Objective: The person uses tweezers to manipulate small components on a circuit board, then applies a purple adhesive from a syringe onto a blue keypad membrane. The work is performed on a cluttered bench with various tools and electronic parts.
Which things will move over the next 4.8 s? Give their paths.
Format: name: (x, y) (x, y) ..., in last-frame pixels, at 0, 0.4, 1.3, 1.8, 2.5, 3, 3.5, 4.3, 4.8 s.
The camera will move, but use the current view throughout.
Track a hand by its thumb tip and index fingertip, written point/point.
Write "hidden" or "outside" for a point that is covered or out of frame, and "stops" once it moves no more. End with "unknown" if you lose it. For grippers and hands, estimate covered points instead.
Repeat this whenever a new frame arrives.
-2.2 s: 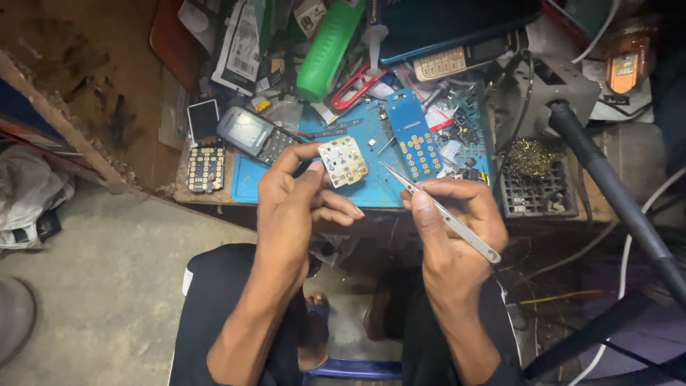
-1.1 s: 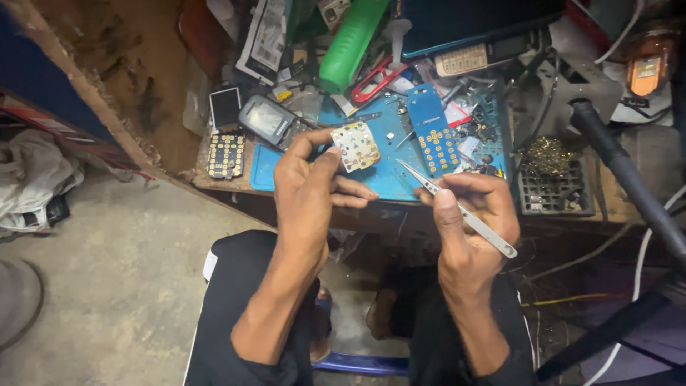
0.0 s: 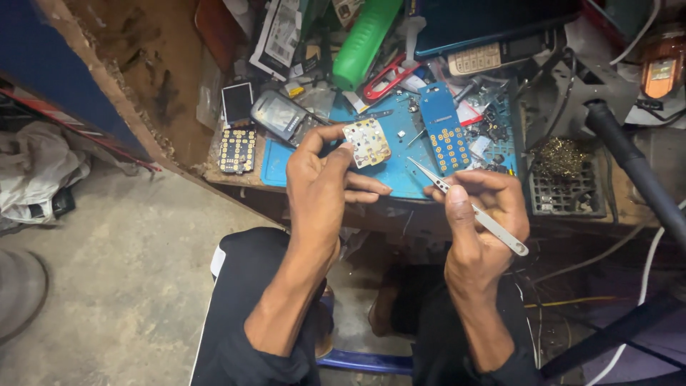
white keypad dome sheet: (367, 143) (368, 143) (367, 141) (371, 143) (361, 142) (378, 154) (374, 153) (341, 139) (348, 141)
metal tweezers: (468, 207) (469, 209) (466, 211) (440, 204) (482, 202) (482, 202) (482, 202) (437, 198) (417, 187)
left hand: (347, 145)/(355, 132) (348, 143)/(354, 130) (352, 146)/(354, 132) (354, 148)/(358, 133) (345, 148)/(349, 135) (361, 159)/(365, 147) (355, 155)/(361, 144) (321, 144)/(329, 131) (329, 146)/(334, 132)
right hand: (456, 188)/(463, 175) (455, 189)/(462, 175) (445, 198)/(456, 187) (415, 196)/(425, 186) (461, 189)/(467, 182) (469, 189)/(470, 180) (469, 187)/(466, 179) (419, 199)/(433, 186) (400, 199)/(410, 182)

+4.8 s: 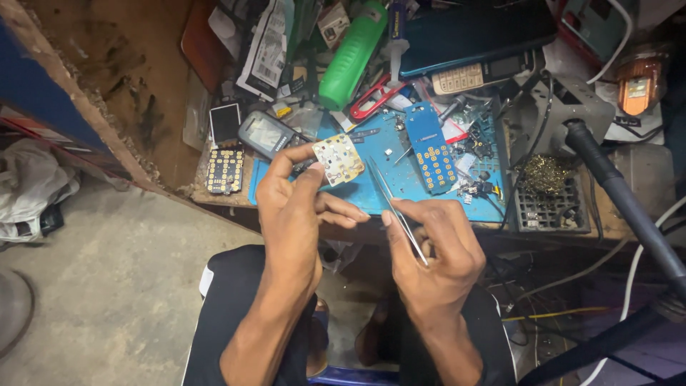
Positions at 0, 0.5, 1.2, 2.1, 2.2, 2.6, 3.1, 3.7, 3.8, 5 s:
white keypad dome sheet: (339, 160) (346, 163) (352, 167) (353, 168) (354, 169) (372, 181) (373, 187) (363, 185) stops
left hand: (319, 166)/(325, 151) (326, 167)/(333, 155) (332, 168)/(340, 159) (332, 169)/(339, 159) (332, 170)/(340, 160) (349, 181)/(357, 170) (350, 185)/(358, 173) (322, 175)/(320, 152) (321, 174)/(318, 152) (363, 174)/(365, 162)
right hand: (389, 217)/(399, 200) (392, 222)/(402, 197) (391, 226)/(408, 197) (402, 219)/(422, 202) (407, 220)/(427, 203) (420, 212)/(418, 207) (397, 200)/(396, 204) (390, 194)/(396, 198) (389, 194)/(396, 197) (421, 172)/(448, 152)

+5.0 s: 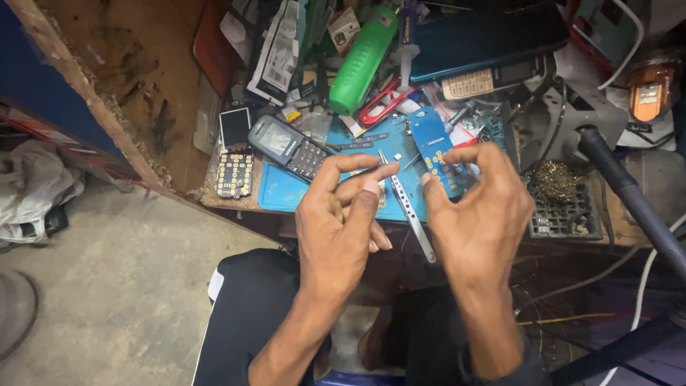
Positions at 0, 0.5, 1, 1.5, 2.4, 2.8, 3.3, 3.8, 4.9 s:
blue keypad circuit board: (437, 152) (361, 167) (323, 157) (337, 157) (349, 169) (359, 169) (356, 116) (377, 122) (356, 115)
purple-labelled syringe: (408, 30) (408, 30) (408, 30) (408, 30) (419, 29) (467, 85) (490, 105) (496, 94) (513, 145)
left hand: (370, 179)/(372, 166) (361, 176)/(346, 135) (288, 151)/(324, 111) (299, 154)/(340, 122) (309, 156)/(355, 131) (323, 150)/(364, 126) (316, 92)/(365, 77) (348, 99)/(380, 82) (327, 85)/(362, 40)
right hand: (427, 177)/(454, 157) (363, 211)/(393, 176) (434, 186)/(412, 175) (417, 170)/(428, 157) (442, 30)/(442, 9) (521, 81)/(509, 72) (583, 116)/(518, 91) (634, 125)/(511, 69) outside/(570, 190)

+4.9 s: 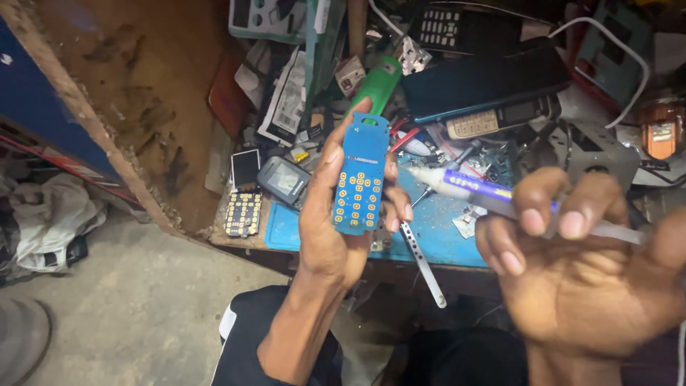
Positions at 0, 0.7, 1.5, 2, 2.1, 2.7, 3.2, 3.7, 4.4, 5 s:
purple-labelled syringe: (514, 204) (470, 220) (470, 227) (469, 230) (470, 231) (467, 231) (467, 233) (467, 234) (478, 232) (473, 238)
right hand: outside/(573, 252) (626, 206)/(525, 265) (620, 212)/(525, 272) (627, 218)/(526, 275) (626, 223)/(527, 278) (616, 222)/(518, 280) (611, 221)/(511, 279) (602, 216)/(506, 279) (631, 221)/(517, 278) (629, 226)/(518, 285)

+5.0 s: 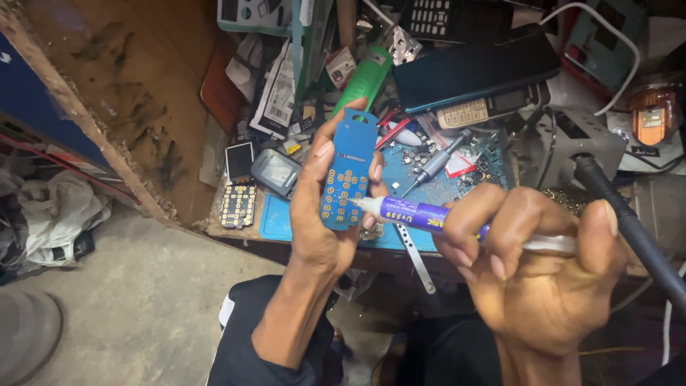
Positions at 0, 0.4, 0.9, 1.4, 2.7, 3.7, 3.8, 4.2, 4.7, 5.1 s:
purple-labelled syringe: (457, 223) (448, 228) (447, 228) (445, 228) (486, 218) (483, 217) (480, 216) (483, 218) stops
left hand: (321, 143)/(356, 103) (321, 143)/(358, 103) (320, 144)/(355, 103) (323, 145)/(360, 105) (328, 147)/(363, 103) (332, 150)/(369, 109) stops
right hand: (616, 208)/(507, 270) (597, 213)/(494, 277) (588, 212)/(490, 273) (586, 208)/(484, 278) (670, 214)/(537, 269) (650, 216)/(525, 271) (646, 215)/(524, 271) (663, 218)/(528, 276) (666, 215)/(537, 278) (656, 217)/(534, 276)

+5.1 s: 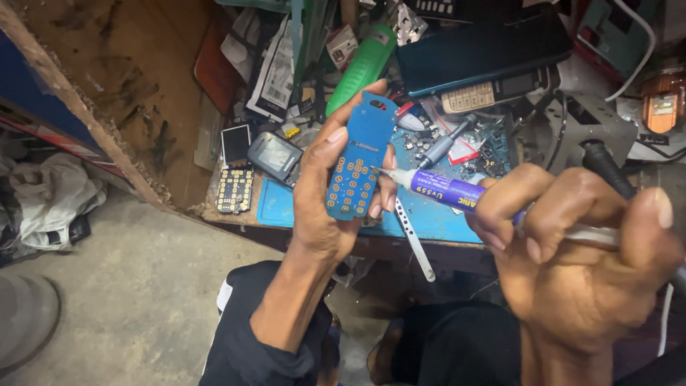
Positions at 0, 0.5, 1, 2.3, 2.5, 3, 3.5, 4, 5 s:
purple-labelled syringe: (493, 204) (491, 204) (495, 203) (473, 223) (471, 224) (469, 229) (471, 226) (474, 224) (484, 213)
right hand: (673, 200)/(542, 261) (671, 199)/(543, 256) (679, 199)/(546, 262) (635, 203)/(520, 271) (632, 202)/(517, 275) (631, 209)/(516, 283) (636, 212)/(518, 281) (640, 214)/(522, 285) (663, 222)/(522, 279)

